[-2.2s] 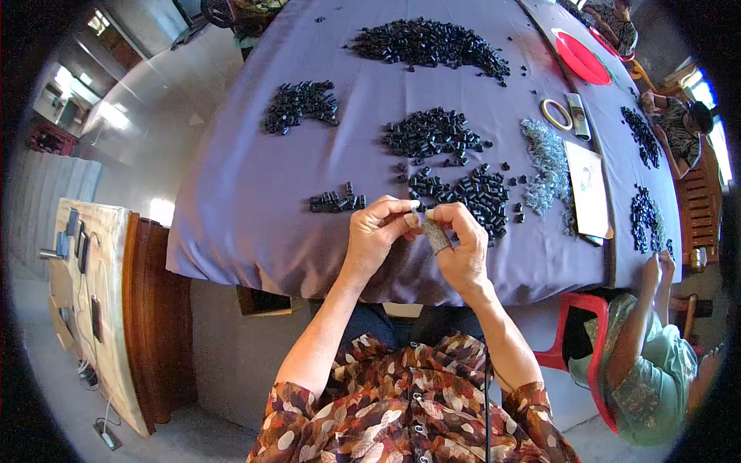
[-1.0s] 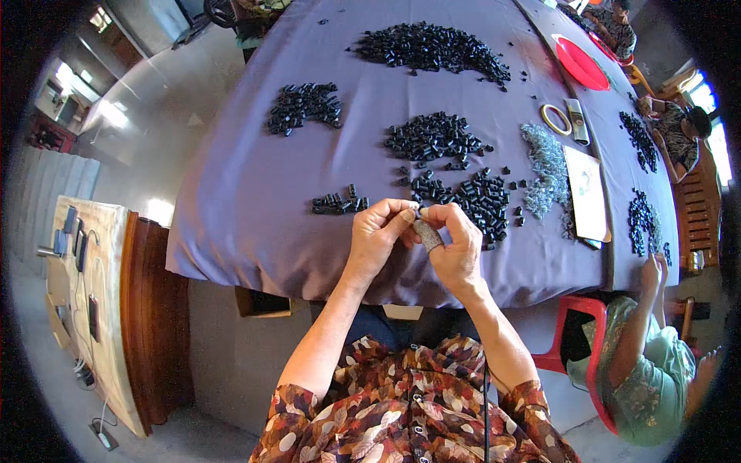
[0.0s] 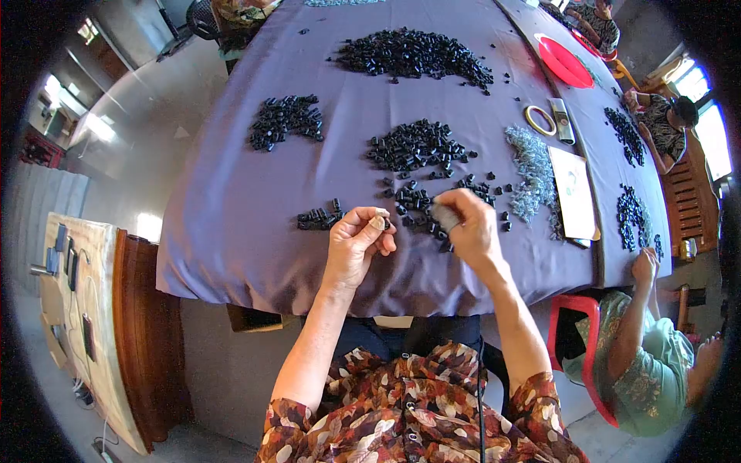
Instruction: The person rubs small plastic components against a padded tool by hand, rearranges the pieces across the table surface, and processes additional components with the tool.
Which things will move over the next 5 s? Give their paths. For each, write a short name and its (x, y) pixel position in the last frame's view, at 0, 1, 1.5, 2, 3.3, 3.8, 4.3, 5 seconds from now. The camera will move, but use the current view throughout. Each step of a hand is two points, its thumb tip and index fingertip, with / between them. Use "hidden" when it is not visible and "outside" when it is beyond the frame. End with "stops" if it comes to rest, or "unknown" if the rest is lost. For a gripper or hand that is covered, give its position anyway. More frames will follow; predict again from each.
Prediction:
right hand: (442, 213)/(442, 203) (452, 176)/(448, 158) (444, 198)/(446, 178) (439, 190)/(438, 167) (472, 176)/(469, 159) (439, 199)/(443, 174) (455, 173)/(451, 162) (444, 151)/(446, 146)

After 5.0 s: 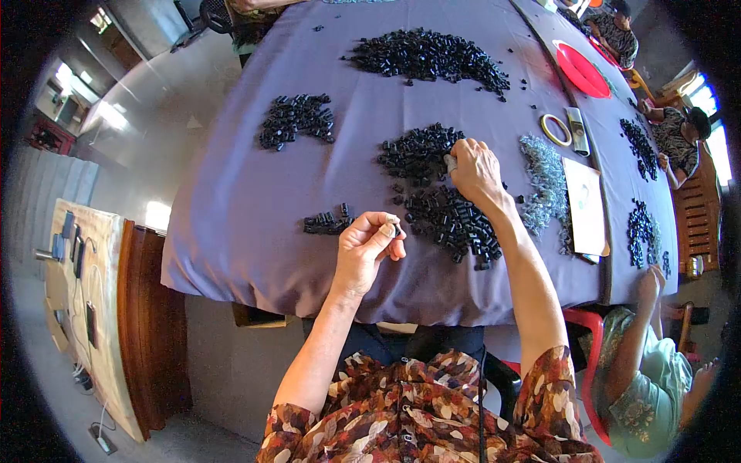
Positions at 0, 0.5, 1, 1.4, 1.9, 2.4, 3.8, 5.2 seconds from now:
left hand: (389, 224)/(395, 223) (388, 224)/(393, 221) (390, 227)/(393, 226) (390, 226)/(391, 224) (392, 225)/(393, 223) (396, 230)/(397, 229) (400, 234)/(405, 232) (338, 220)/(341, 211)
right hand: (457, 159)/(459, 154) (475, 192)/(464, 172) (424, 251)/(414, 237) (424, 247)/(412, 240) (414, 242)/(412, 238) (407, 236)/(410, 238) (395, 247)/(413, 241) (537, 259)/(542, 263)

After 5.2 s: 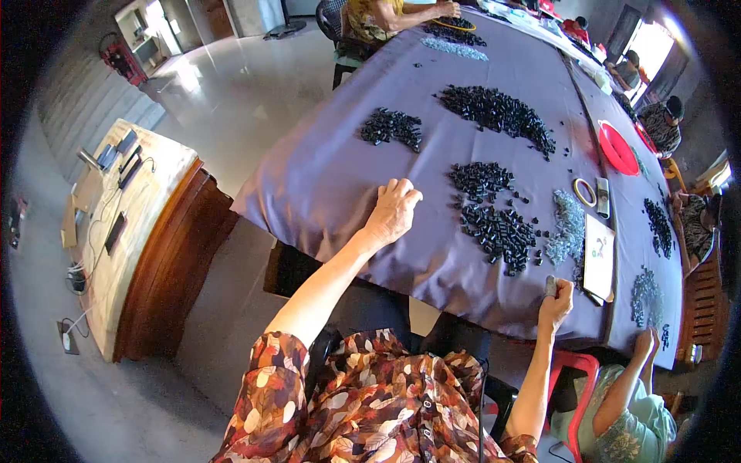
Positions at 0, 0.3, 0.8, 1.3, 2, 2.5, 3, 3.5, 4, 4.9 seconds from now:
small bunch of black plastic caps: hidden hidden hidden hidden hidden hidden (342, 192) (287, 269) hidden hidden
left hand: (412, 205)/(417, 199) (408, 199)/(402, 193) (411, 199)/(402, 197) (405, 212)/(402, 207) (399, 207)/(390, 205) (401, 204)/(393, 200) (342, 160)/(347, 170) (281, 250)/(286, 254) (294, 239)/(292, 242) (303, 263)/(301, 259)

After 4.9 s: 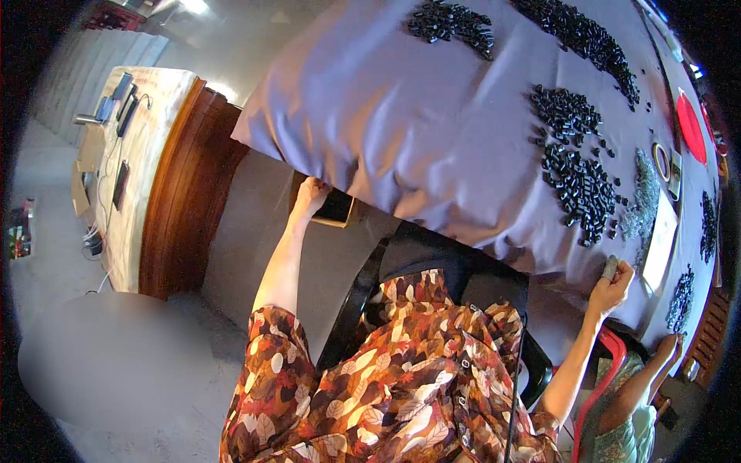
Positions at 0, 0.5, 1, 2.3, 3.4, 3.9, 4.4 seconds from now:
left hand: (330, 186)/(327, 180) (258, 175)/(242, 167) (495, 173)/(505, 166) (550, 185)/(557, 181) (592, 223)/(586, 228) (581, 142)/(583, 111) unknown
right hand: (613, 261)/(619, 262) (613, 260)/(616, 263) (612, 266)/(619, 266) (626, 260)/(632, 255) (592, 240)/(603, 232) (618, 252)/(623, 251) (616, 253)/(622, 252)

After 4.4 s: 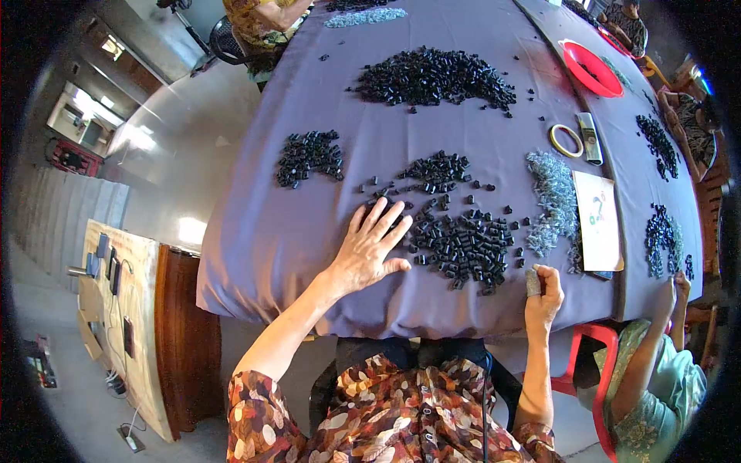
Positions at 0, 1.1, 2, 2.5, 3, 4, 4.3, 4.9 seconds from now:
pile of black plastic caps: hidden (427, 177) (437, 178) (437, 178) (445, 176) (435, 191) (445, 188) (442, 197)
handful of black plastic caps: hidden hidden (422, 87) (435, 104) (449, 152) (464, 164) stops

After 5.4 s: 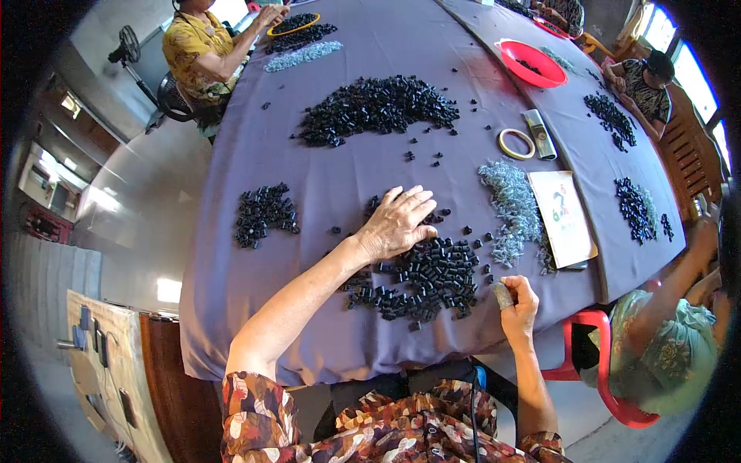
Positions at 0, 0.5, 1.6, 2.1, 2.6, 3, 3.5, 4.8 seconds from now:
pile of black plastic caps: (396, 231) (400, 221) (374, 250) (354, 254) (351, 265) stops
small black plastic cap: hidden hidden hidden hidden (350, 328) (350, 328) (348, 327) (382, 329)
left hand: (433, 231)/(431, 201) (428, 156)/(423, 137) (406, 288)/(400, 240) (369, 301)/(365, 273) (347, 294)/(344, 280) (350, 337)/(351, 334) (351, 332)/(346, 323) (381, 332)/(380, 325)
right hand: (501, 290)/(505, 285) (501, 288)/(507, 284) (502, 288)/(505, 281) (501, 286)/(504, 280) (503, 288)/(503, 278) (502, 287)/(503, 279) (498, 285)/(501, 279) (422, 334)/(418, 326)

